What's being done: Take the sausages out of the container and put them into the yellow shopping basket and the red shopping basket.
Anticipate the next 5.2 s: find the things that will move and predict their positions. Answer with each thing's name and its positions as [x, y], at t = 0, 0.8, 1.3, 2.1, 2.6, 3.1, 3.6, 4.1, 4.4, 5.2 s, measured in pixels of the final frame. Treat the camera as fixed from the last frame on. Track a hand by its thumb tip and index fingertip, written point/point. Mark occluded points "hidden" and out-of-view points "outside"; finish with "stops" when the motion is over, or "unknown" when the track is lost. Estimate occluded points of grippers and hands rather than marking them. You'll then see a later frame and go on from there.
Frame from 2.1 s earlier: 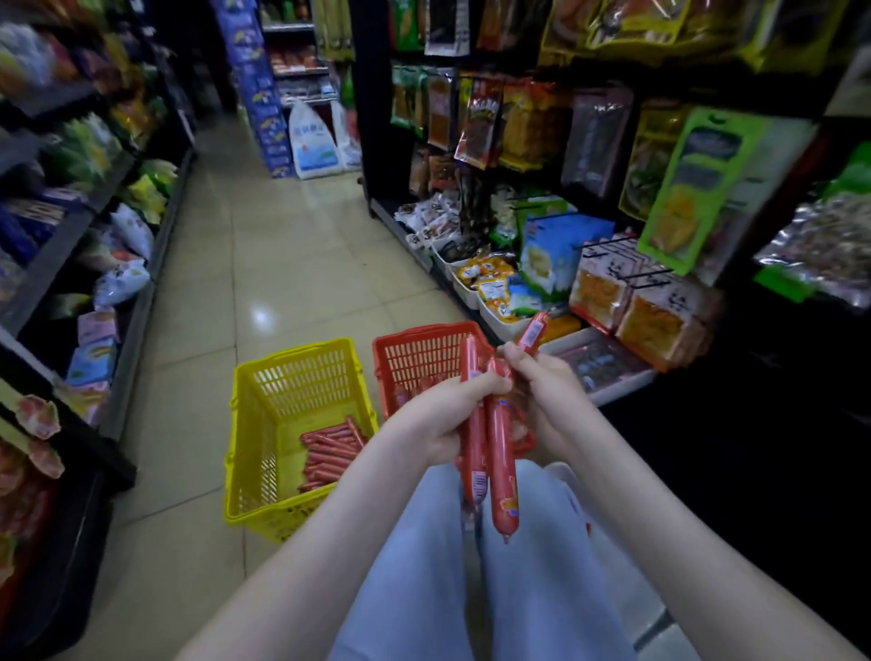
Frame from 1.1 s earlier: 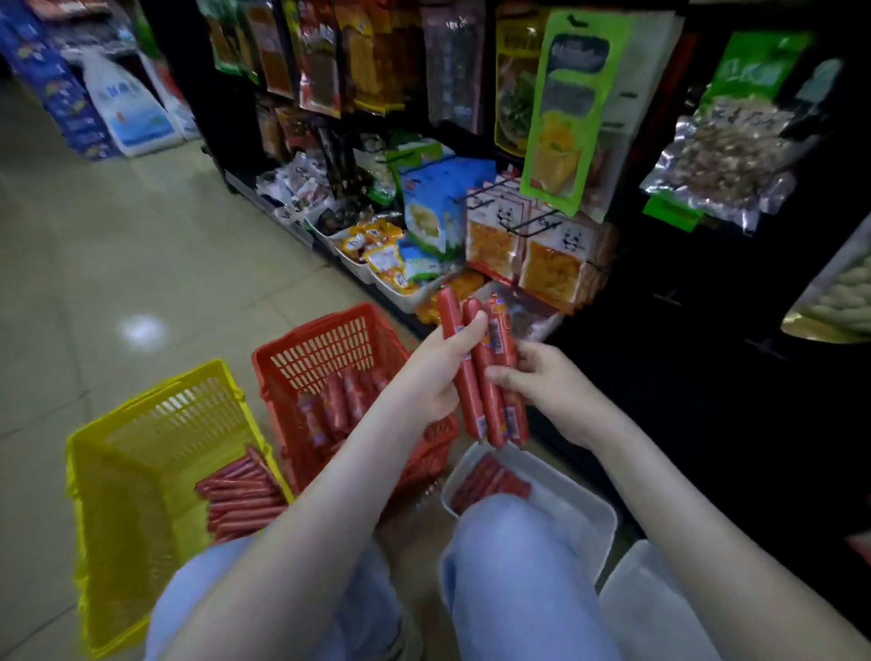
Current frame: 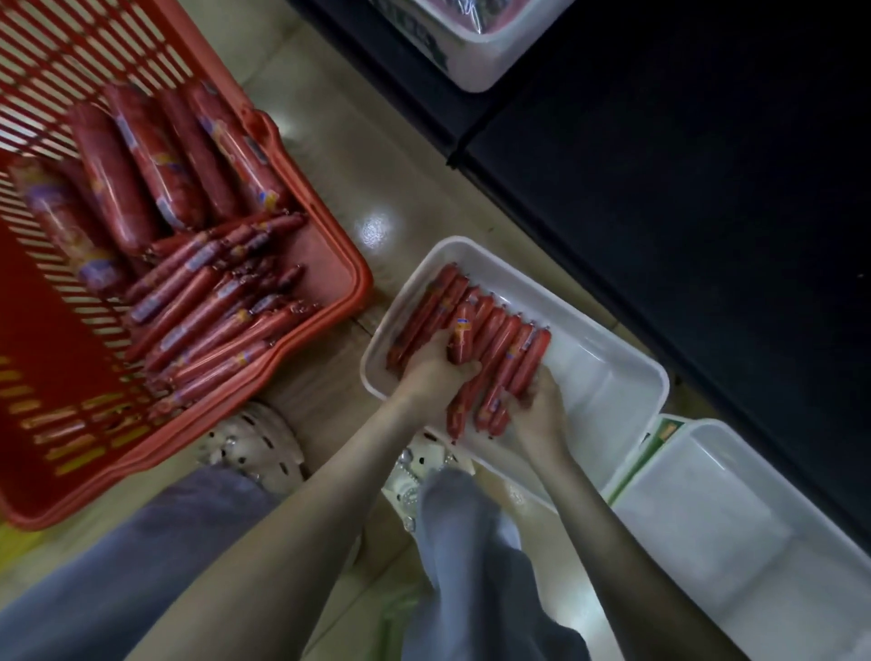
bunch of thin red sausages: [493, 371] [507, 372] [413, 559] hidden hidden hidden hidden hidden hidden hidden
bunch of thin red sausages: hidden hidden hidden [36, 424] [16, 431] outside outside hidden hidden [517, 372]
left hand: [478, 364]/[467, 334] [474, 375]/[471, 315] [258, 285]/[261, 239] [79, 470]/[56, 389] [75, 442]/[44, 380] [38, 421]/[51, 404] outside unknown
right hand: [503, 393]/[520, 368] [507, 401]/[551, 357] [335, 287]/[333, 171] outside outside outside outside unknown

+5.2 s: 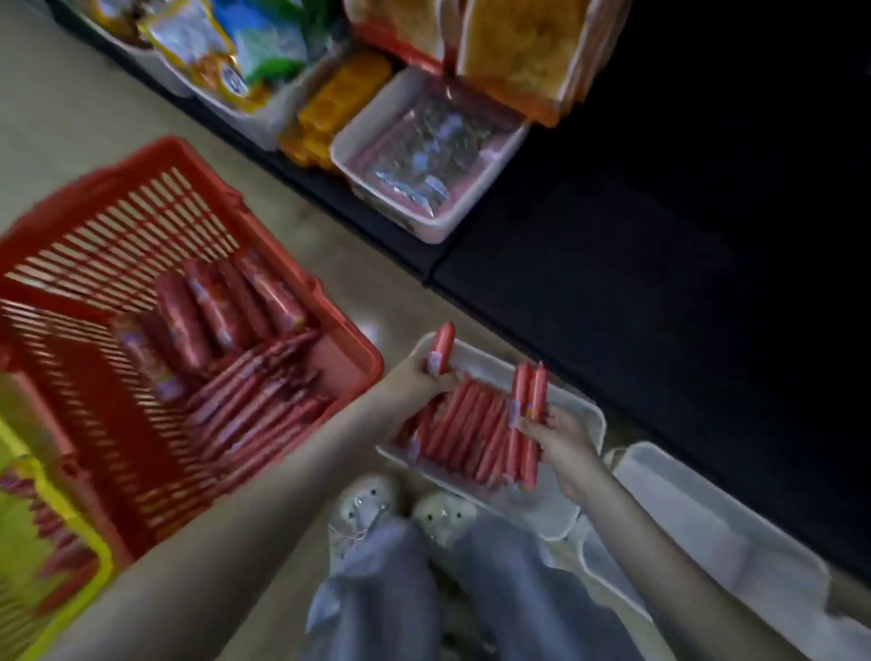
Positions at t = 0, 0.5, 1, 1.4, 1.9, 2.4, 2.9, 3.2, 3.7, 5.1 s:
bunch of thin red sausages: [483, 406] [491, 433] [501, 436] [516, 432] [524, 432] [522, 429] [522, 429] hidden hidden hidden
left hand: [464, 378]/[457, 373] [465, 432]/[463, 411] [481, 431]/[472, 409] [492, 443]/[500, 404] [463, 439]/[455, 386] [464, 441]/[456, 390] [462, 421]/[453, 381] [226, 404]/[243, 374] [98, 574]/[77, 522] [103, 516]/[105, 489]
right hand: [512, 425]/[514, 416] [516, 454]/[515, 431] [500, 455]/[528, 426] [534, 450]/[555, 408] [516, 458]/[543, 416] [503, 458]/[517, 411] [478, 419]/[485, 377] [291, 372]/[280, 323] [73, 569]/[86, 550] [44, 559]/[92, 541]

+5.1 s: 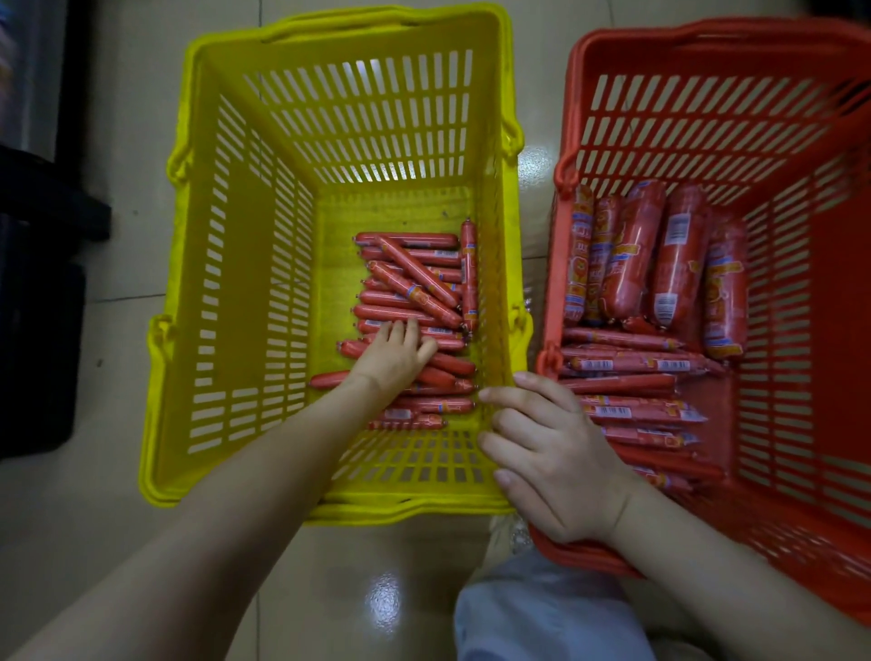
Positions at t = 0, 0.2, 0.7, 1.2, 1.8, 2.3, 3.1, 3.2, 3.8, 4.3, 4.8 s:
bunch of thin red sausages: [406, 360] [406, 358] [380, 330] outside outside outside [820, 622] [815, 609] outside stops
left hand: [413, 351]/[427, 326] [419, 350]/[435, 318] [378, 331]/[365, 327] outside outside outside [786, 578]/[834, 551] [791, 585]/[810, 558] [844, 636]/outside outside outside
right hand: [491, 446]/[486, 434] [490, 448]/[483, 431] [492, 466]/[464, 422] outside outside outside [821, 607]/[816, 601] [805, 602]/[809, 585] outside outside outside

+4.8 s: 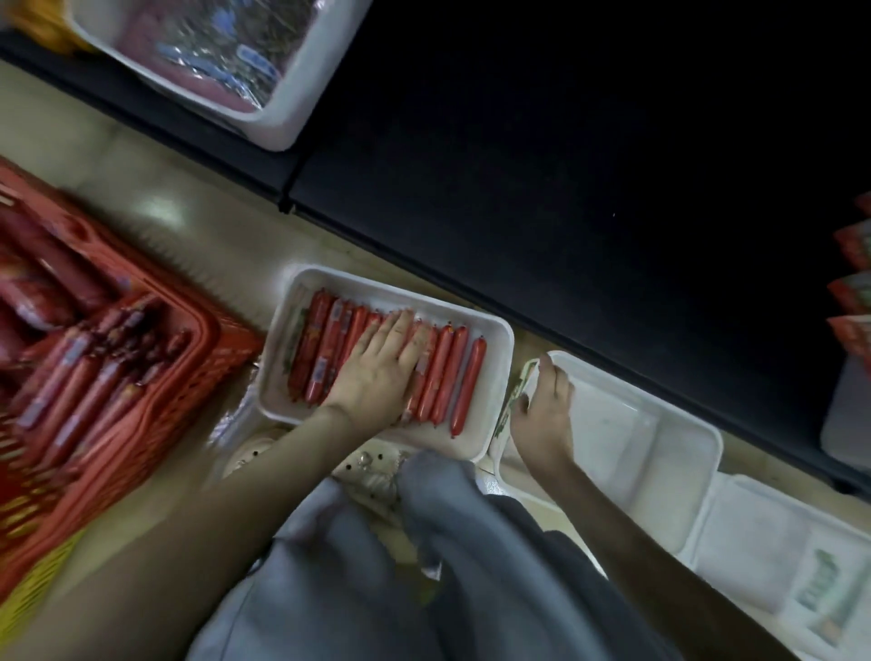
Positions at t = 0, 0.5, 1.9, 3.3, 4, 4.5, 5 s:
bunch of thin red sausages: hidden hidden outside [294, 300] [315, 387] [343, 365] [360, 364]
left hand: [417, 367]/[423, 311] outside outside [300, 274]/[293, 271] [315, 372]/[308, 367] [337, 339]/[333, 347] [347, 379]/[372, 341]
right hand: [524, 396]/[542, 353] outside outside [301, 323]/[296, 276] [349, 395]/[354, 367] [369, 360]/[371, 327] [361, 375]/[368, 336]

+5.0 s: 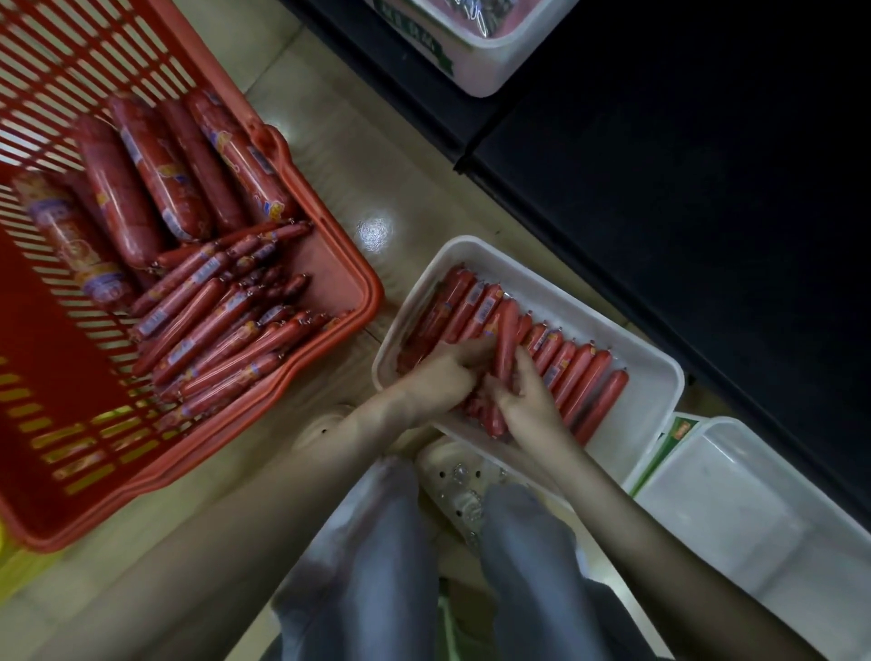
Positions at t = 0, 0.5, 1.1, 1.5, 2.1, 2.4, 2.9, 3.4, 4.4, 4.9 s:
bunch of thin red sausages: [490, 365] [478, 350] hidden hidden hidden hidden hidden hidden hidden hidden
bunch of thin red sausages: hidden hidden hidden [40, 470] [53, 468] [36, 463] outside hidden [457, 350] [476, 361]
left hand: [477, 380]/[514, 344] [480, 390]/[490, 317] outside [72, 467]/[31, 412] [86, 510]/[64, 415] [49, 468]/[56, 439] outside unknown
right hand: [484, 376]/[501, 333] [480, 395]/[505, 331] outside outside outside outside outside unknown

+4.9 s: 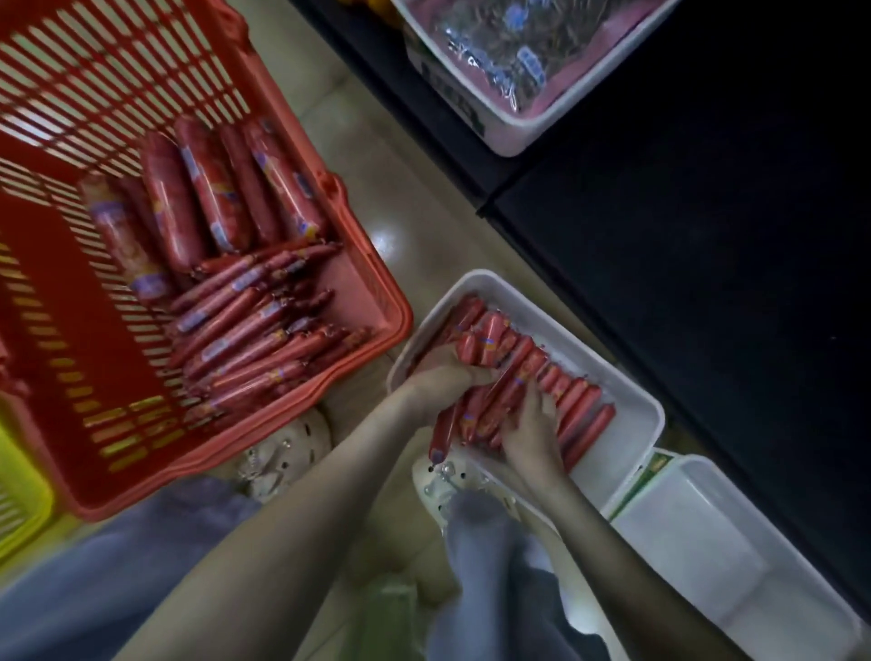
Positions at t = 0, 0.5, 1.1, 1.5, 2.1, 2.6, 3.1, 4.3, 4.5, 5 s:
bunch of thin red sausages: [479, 384] [507, 399] [536, 403] [534, 395] hidden hidden hidden hidden hidden hidden
bunch of thin red sausages: [79, 451] [79, 451] [79, 451] [79, 451] [79, 451] [79, 451] outside [664, 377] [597, 381] [532, 390]
left hand: [499, 373]/[502, 360] [507, 371]/[504, 371] [521, 411]/[527, 355] [512, 400]/[514, 342] outside [88, 484]/[98, 412] [35, 436]/[47, 441] [562, 383]/[604, 323] [533, 411]/[556, 356] [489, 375]/[506, 356]
right hand: [501, 408]/[523, 375] [522, 428]/[553, 382] [536, 428]/[587, 394] [522, 419]/[558, 373] [24, 369]/[41, 270] outside outside [628, 356]/[634, 315] [585, 375]/[584, 387] [549, 422]/[563, 414]

